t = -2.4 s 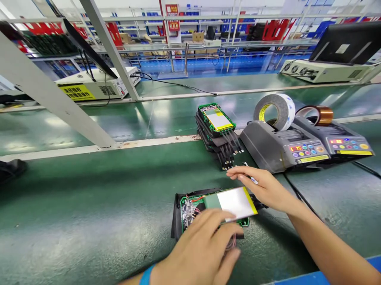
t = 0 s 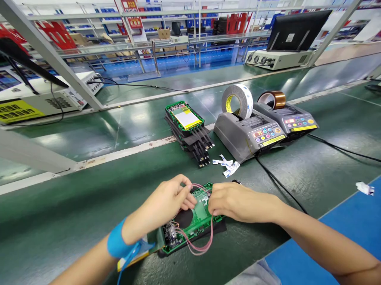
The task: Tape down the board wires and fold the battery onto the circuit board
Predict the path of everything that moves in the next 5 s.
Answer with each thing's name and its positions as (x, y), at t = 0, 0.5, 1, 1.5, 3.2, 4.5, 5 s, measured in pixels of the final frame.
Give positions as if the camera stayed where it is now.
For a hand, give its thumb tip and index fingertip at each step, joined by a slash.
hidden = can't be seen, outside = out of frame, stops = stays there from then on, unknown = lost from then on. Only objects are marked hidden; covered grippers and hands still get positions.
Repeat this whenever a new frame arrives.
green circuit board housing with wires: (193, 219) (193, 213) (194, 212) (192, 211) (191, 211) hidden hidden
left hand: (194, 184)/(191, 191) (182, 223)/(186, 204) (170, 242)/(190, 231) (183, 233)/(199, 227) (191, 233)/(196, 225) unknown
right hand: (214, 212)/(218, 217) (215, 205)/(213, 208) (226, 223)/(218, 216) (224, 222)/(222, 213) (222, 222)/(222, 213) (275, 124)/(288, 114) (276, 149)/(267, 154)

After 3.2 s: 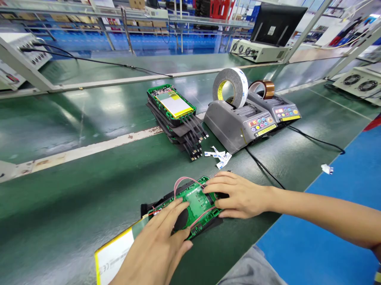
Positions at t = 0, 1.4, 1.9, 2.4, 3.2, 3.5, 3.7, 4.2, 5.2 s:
tape strip with white backing: hidden hidden (259, 143) (244, 176) (198, 213) (197, 212) (191, 203) (195, 205) (194, 210)
right hand: (221, 218)/(219, 208) (268, 114)/(278, 105) (269, 139)/(258, 144) (247, 174)/(245, 176) (194, 215)/(196, 209) (194, 222)/(191, 203) (196, 222)/(174, 189) (182, 191)/(182, 186) (190, 195)/(184, 190)

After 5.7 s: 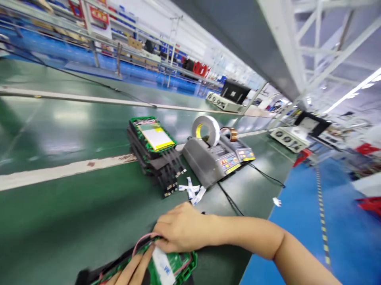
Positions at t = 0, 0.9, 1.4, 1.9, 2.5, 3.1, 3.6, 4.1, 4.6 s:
green circuit board housing with wires: (152, 271) (153, 279) (151, 280) (152, 279) (151, 281) (152, 280) (152, 279) (153, 281) (154, 281)
tape strip with white backing: (163, 266) (166, 270) (167, 271) (168, 269) (166, 271) (167, 271) (166, 271) (168, 271) (169, 274)
right hand: (154, 247)/(163, 234) (167, 251)/(160, 258) (152, 268)/(157, 259) (157, 249)/(158, 255) (152, 249)/(159, 249) (152, 257)/(156, 254) (149, 257)/(156, 255) (151, 259)/(156, 256) (152, 266)/(157, 270)

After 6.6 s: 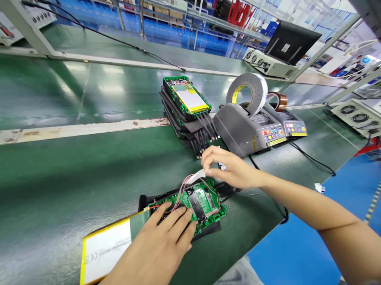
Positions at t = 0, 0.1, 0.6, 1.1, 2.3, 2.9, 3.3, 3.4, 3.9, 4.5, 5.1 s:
green circuit board housing with wires: (188, 209) (188, 208) (198, 212) (200, 216) (195, 215) (196, 216) (193, 217) (192, 217) (192, 217) (190, 217) (191, 220)
tape strip with white backing: (197, 176) (204, 152) (229, 164) (233, 164) stops
left hand: (196, 240)/(196, 223) (197, 241)/(197, 222) (200, 229)/(197, 206) (177, 206)/(175, 212) (169, 211)/(187, 196) (166, 209)/(190, 193) (166, 206)/(186, 196) (164, 206)/(184, 198) (163, 211)/(187, 197) (169, 213)/(182, 199) (174, 190)/(180, 185)
right hand: (206, 172)/(207, 173) (215, 155)/(217, 156) (226, 168)/(223, 150) (212, 196)/(200, 180) (210, 185)/(202, 183) (210, 186)/(201, 182) (205, 208)/(196, 193) (206, 210)/(196, 194) (204, 207)/(197, 193) (203, 213)/(192, 196) (201, 219)/(191, 196)

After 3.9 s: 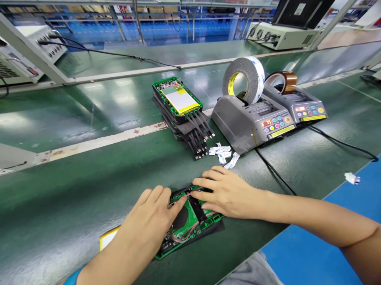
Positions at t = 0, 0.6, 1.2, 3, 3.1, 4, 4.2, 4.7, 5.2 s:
silver battery with yellow edges: (109, 238) (109, 238) (109, 238) (150, 247) (181, 229) (206, 209) stops
green circuit board housing with wires: (187, 219) (185, 219) (185, 223) (164, 247) (162, 245) (181, 234) (181, 234) (183, 233) (184, 225)
left hand: (161, 213)/(186, 199) (168, 215)/(182, 200) (169, 194)/(176, 188) (93, 262)/(107, 229) (144, 227)/(153, 221) (162, 211)/(164, 216) (159, 221)/(166, 211) (168, 231)/(173, 235) (163, 241)/(161, 219)
right hand: (201, 208)/(195, 194) (200, 214)/(190, 197) (199, 220)/(189, 197) outside/(118, 226) (166, 281)/(151, 211) (208, 242)/(207, 187) (207, 237)/(208, 184) (207, 238)/(207, 182) (214, 234)/(204, 186)

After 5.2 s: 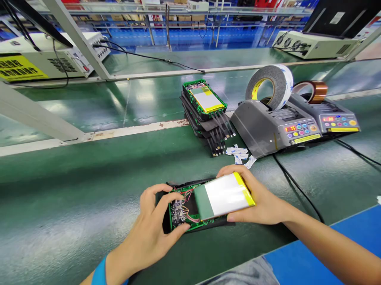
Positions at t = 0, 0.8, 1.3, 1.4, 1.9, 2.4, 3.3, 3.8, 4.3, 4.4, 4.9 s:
silver battery with yellow edges: (223, 196) (223, 201) (218, 202) (217, 203) (212, 206) (212, 206) stops
left hand: (180, 219)/(181, 200) (181, 219)/(186, 194) (181, 219)/(183, 201) (180, 219)/(183, 201) (180, 218)/(184, 187) (186, 216)/(188, 188) (181, 217)/(192, 194) (182, 213)/(193, 189) (178, 192)/(165, 170) (182, 192)/(168, 169) (182, 197)/(185, 178)
right hand: (230, 219)/(224, 176) (233, 215)/(220, 182) (229, 217)/(216, 183) (228, 218)/(215, 184) (222, 219)/(210, 186) (220, 223)/(210, 188) (221, 221)/(206, 192) stops

